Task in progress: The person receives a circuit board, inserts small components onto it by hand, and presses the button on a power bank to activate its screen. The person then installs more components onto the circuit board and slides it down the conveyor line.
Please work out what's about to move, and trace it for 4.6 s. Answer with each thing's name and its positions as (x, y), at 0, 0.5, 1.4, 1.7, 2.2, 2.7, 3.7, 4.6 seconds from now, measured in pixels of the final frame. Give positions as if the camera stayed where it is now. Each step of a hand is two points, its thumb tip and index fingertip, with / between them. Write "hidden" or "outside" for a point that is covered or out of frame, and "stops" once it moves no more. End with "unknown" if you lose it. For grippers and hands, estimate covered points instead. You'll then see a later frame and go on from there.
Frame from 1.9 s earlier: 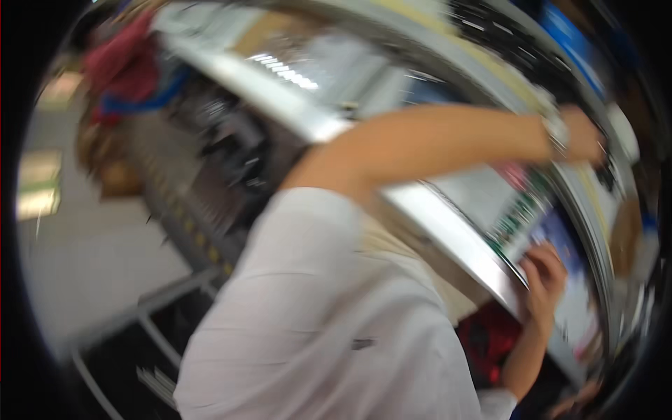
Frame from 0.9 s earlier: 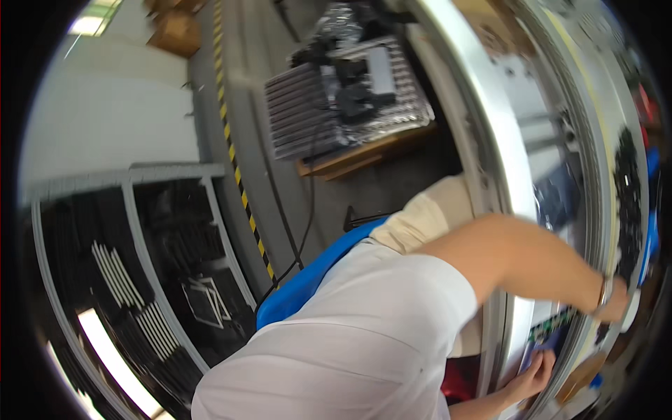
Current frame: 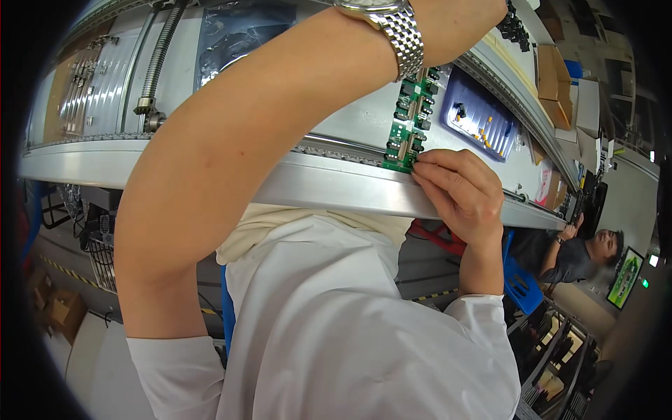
left hand: (462, 17)/(457, 20) (486, 37)/(488, 32) (370, 129)/(388, 123) (370, 134)/(392, 127) (319, 87)/(336, 75) (333, 24)/(308, 29) outside/(308, 20) outside/(251, 10)
right hand: (421, 177)/(418, 168) (457, 162)/(456, 152) (464, 90)/(460, 87) (463, 95)/(460, 93) (463, 79)/(454, 74) (399, 240)/(398, 245) (481, 247)/(478, 245) (474, 242)/(484, 239)

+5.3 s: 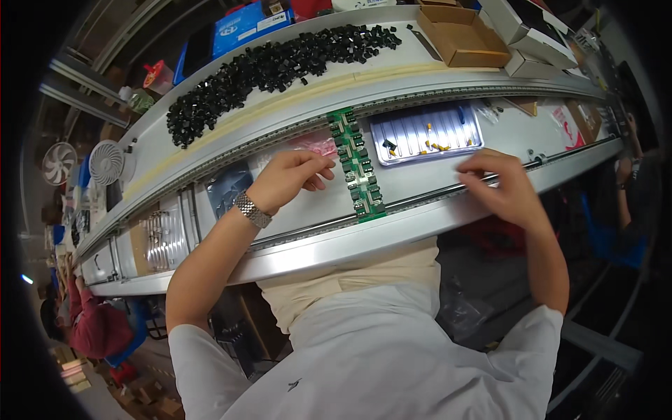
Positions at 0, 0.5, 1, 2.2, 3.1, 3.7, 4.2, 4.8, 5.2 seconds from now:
green circuit board: (356, 164) (347, 161) (369, 154) (462, 142) (511, 135) (537, 132) (543, 123) (560, 116) (560, 116)
left hand: (322, 165)/(331, 170) (314, 158)/(324, 157) (337, 151)/(346, 153) (429, 136)/(430, 143) (488, 126)/(482, 135) (522, 142)/(516, 148) (541, 144)/(533, 149) (502, 148)/(492, 143) (309, 173)/(306, 176)
right hand: (471, 182)/(468, 175) (351, 308)/(349, 307) (357, 280)/(355, 280) (360, 277)/(355, 277) (362, 274)/(357, 273) (368, 277)/(364, 275) (370, 273)/(365, 271) (369, 274)/(365, 272) (377, 218)/(376, 215)

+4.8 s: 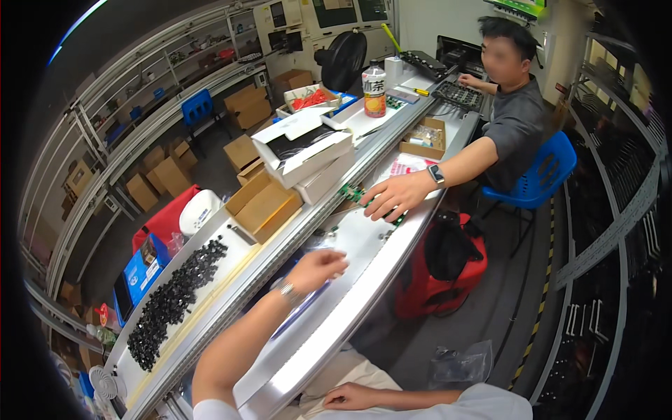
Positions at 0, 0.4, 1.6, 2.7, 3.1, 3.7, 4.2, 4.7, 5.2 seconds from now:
left hand: (346, 265)/(343, 263) (230, 367)/(231, 369) (187, 388)/(190, 377) (215, 391)/(211, 381) (226, 391)/(227, 379) (259, 383)/(260, 362) (252, 361)/(253, 348) (249, 374)/(247, 368) (247, 384)/(248, 374)
right hand: (331, 407)/(328, 407) (282, 377)/(283, 374) (401, 142)/(402, 130) (241, 364)/(235, 364) (246, 350)/(245, 348) (269, 366)/(261, 359) (251, 350)/(244, 348) (252, 360)/(243, 360) (255, 369)/(249, 365)

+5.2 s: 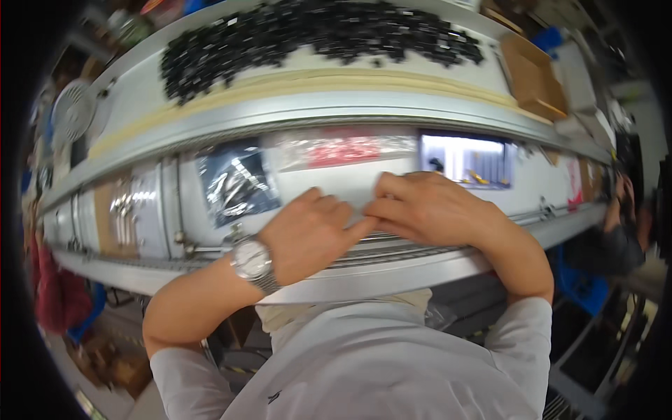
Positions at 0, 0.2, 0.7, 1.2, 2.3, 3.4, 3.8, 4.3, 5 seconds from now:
left hand: (344, 229)/(359, 219) (342, 229)/(359, 219) (346, 225)/(361, 215) (354, 224)/(363, 214) (363, 212)/(368, 206) (321, 220)/(351, 194) (324, 223)/(358, 198) (365, 218)/(386, 207) (389, 193)/(399, 186)
right hand: (384, 222)/(380, 211) (381, 222)/(380, 211) (387, 218)/(383, 209) (390, 215)/(381, 203) (394, 207)/(384, 197) (355, 205)/(357, 200) (360, 204)/(363, 196) (401, 214)/(400, 210) (402, 189)/(408, 179)

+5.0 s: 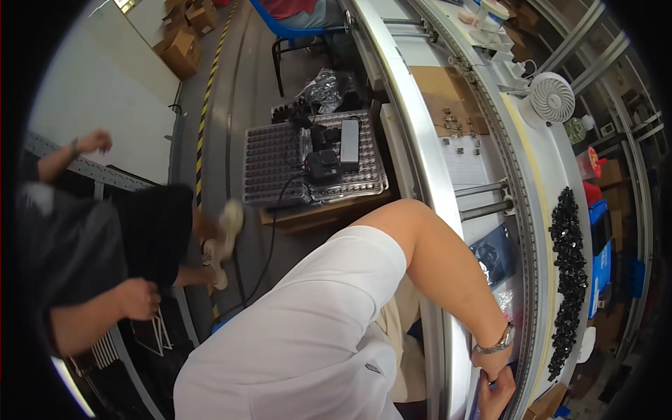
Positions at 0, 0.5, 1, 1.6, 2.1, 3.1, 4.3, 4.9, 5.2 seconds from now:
left hand: (481, 364)/(483, 367) (481, 367)/(483, 370) (478, 359)/(483, 366) (470, 351)/(476, 356) (467, 341)/(481, 359) (469, 343)/(476, 357) (471, 353)/(477, 361) stops
right hand: (485, 370)/(491, 371) (488, 373)/(489, 373) (492, 376)/(496, 374) (485, 375)/(490, 374) (478, 357)/(481, 361) (477, 365)/(480, 366) (481, 371)/(484, 371) (482, 370)/(489, 365) (486, 370)/(496, 360)

